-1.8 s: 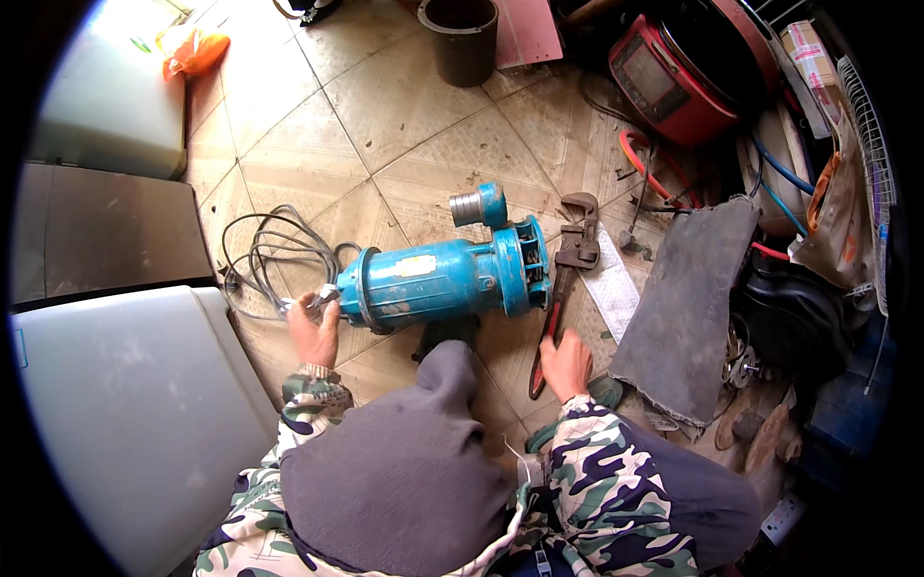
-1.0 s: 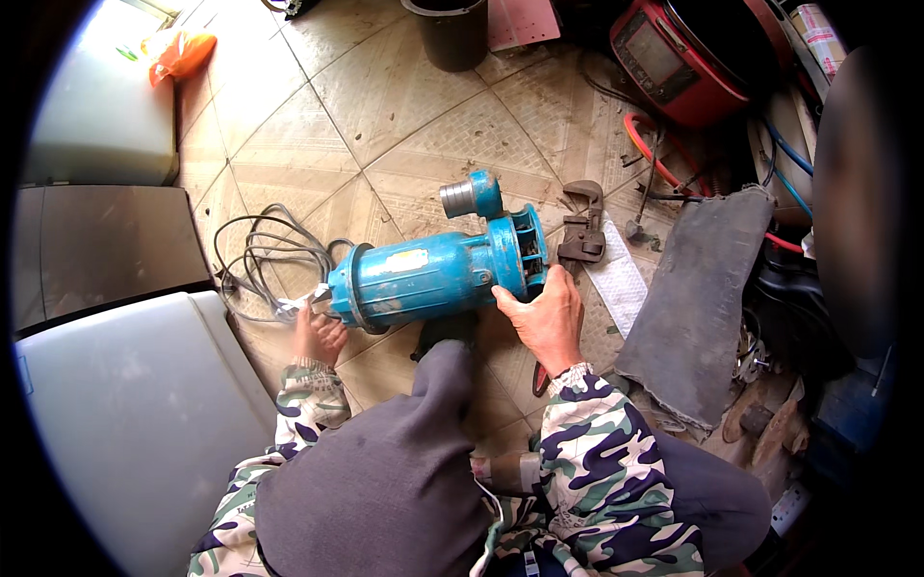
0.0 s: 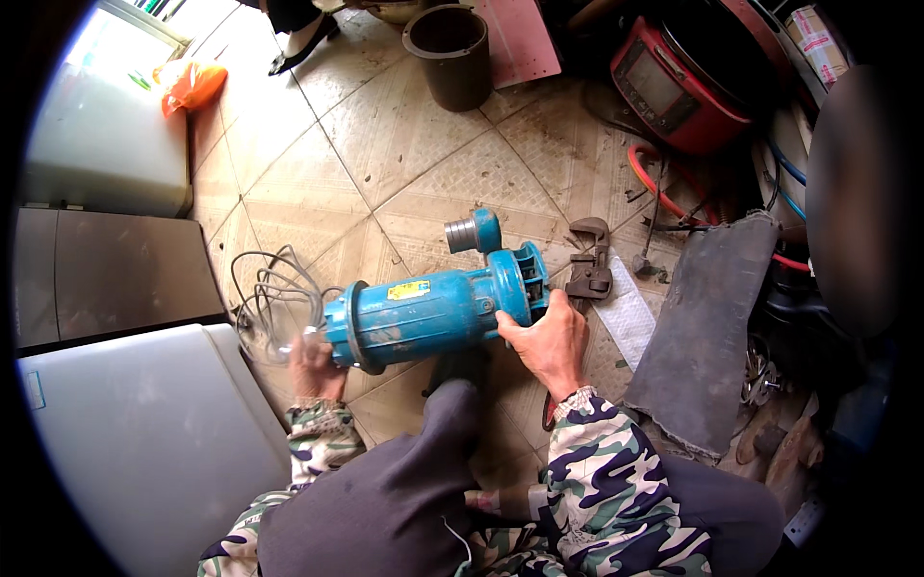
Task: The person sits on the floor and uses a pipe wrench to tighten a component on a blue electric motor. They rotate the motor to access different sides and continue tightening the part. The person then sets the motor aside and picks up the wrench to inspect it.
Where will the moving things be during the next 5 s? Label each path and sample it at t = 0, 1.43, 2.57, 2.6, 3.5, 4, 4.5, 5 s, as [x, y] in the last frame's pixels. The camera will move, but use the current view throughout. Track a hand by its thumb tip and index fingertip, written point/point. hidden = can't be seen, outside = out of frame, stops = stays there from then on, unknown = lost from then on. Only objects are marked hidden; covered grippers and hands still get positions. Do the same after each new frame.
blue electric pump motor with coiled cable: [436, 310] [545, 224] [584, 130] [554, 113] [566, 121] [616, 56] [645, 63] [645, 63]
pipe wrench with red handle: [582, 296] [582, 296] [582, 296] [582, 296] [582, 296] [561, 314] [558, 331] [689, 425]
left hand: [295, 330]/[307, 349] [497, 238]/[448, 143] [572, 114]/[572, 49] [567, 104]/[561, 36] [547, 180]/[523, 133] [613, 158]/[588, 112] [600, 393]/[600, 355] [652, 512]/[620, 499]
right hand: [506, 313]/[545, 307] [511, 302]/[584, 266] [501, 221]/[551, 170] [498, 215]/[546, 163] [591, 306]/[616, 288] [556, 346]/[579, 351] [550, 380]/[557, 382] outside/[687, 571]

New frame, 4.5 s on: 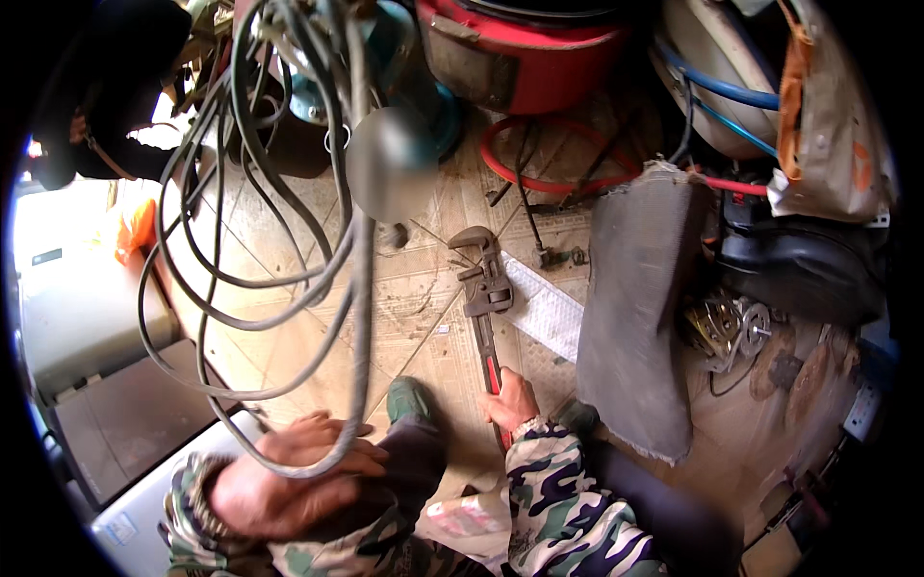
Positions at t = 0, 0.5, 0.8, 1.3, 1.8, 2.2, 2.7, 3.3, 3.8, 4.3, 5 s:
left hand: [360, 504]/[373, 467] [465, 573]/[463, 550] unknown
right hand: [484, 392]/[494, 390] outside unknown

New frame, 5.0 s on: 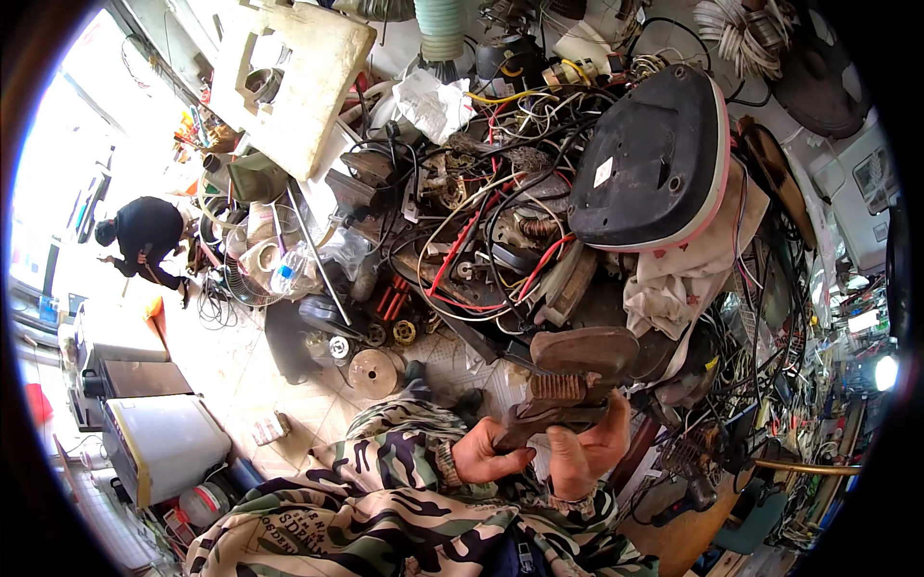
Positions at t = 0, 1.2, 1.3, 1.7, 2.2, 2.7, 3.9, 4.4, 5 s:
pipe wrench with red handle: [546, 413] [463, 401] [457, 396] [444, 395] [430, 381] [428, 365] [423, 356] [432, 366] [424, 383]
left hand: [520, 456]/[537, 426] [452, 443]/[434, 447] [448, 441]/[429, 446] [434, 441]/[414, 444] [423, 434]/[404, 433] [418, 426]/[408, 424] [421, 415]/[400, 419] [437, 426]/[416, 431] [447, 427]/[438, 439]
right hand: [556, 433]/[597, 371] [482, 411]/[528, 360] [466, 404]/[520, 361] [450, 413]/[512, 372] [431, 381]/[482, 349] [420, 372]/[475, 340] [427, 359]/[471, 331] [452, 363]/[476, 333] [439, 368]/[454, 350]

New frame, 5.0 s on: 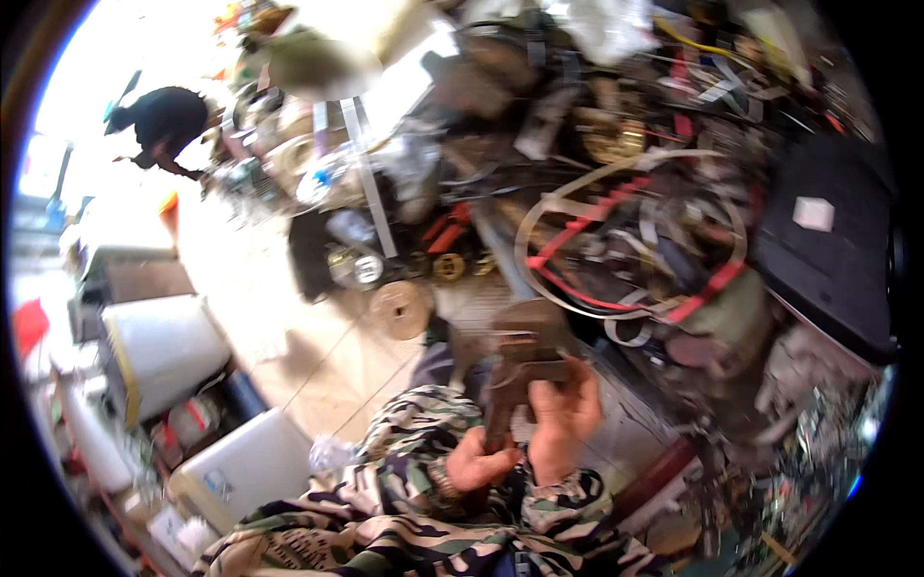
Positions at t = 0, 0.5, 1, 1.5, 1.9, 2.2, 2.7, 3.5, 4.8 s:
pipe wrench with red handle: [507, 394] [460, 368] [437, 374] [460, 371] [463, 362] [461, 360] [475, 347] [520, 285] hidden
left hand: [521, 453]/[505, 465] [480, 418]/[470, 431] [461, 409]/[451, 418] [480, 401]/[470, 409] [477, 385]/[469, 387] [471, 366]/[469, 379] [473, 360]/[467, 362] [474, 365]/[471, 359] [410, 413]/[413, 402]
right hand: [540, 387]/[560, 361] [490, 347]/[481, 330] [451, 351]/[468, 334] [478, 345]/[474, 340] [488, 340]/[482, 337] [474, 372]/[475, 377] [464, 389]/[466, 397] [510, 289]/[512, 294] [488, 446]/[501, 435]

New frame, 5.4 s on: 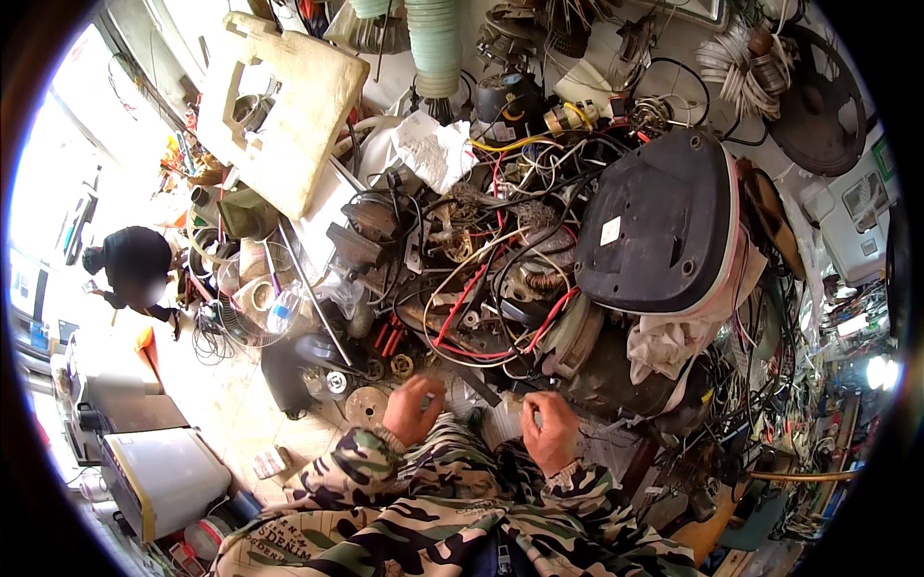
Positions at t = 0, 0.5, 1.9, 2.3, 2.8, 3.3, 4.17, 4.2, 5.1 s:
dark wire brush: hidden [492, 201] [485, 101] [518, 243] [513, 254] [512, 257] [527, 240] [526, 244] [514, 281]
left hand: [439, 397]/[442, 389] [470, 206]/[481, 198] [453, 126]/[447, 120] [473, 232]/[474, 217] [471, 249]/[478, 228] [465, 245]/[468, 208] [485, 233]/[490, 185] [484, 235]/[490, 186] [492, 287]/[490, 261]
right hand: [527, 404]/[532, 395] [537, 321]/[543, 313] [519, 337]/[530, 342] [542, 299]/[585, 255] [530, 298]/[566, 246] [532, 299]/[565, 269] [552, 297]/[585, 255] [547, 301]/[583, 256] [522, 301]/[534, 283]

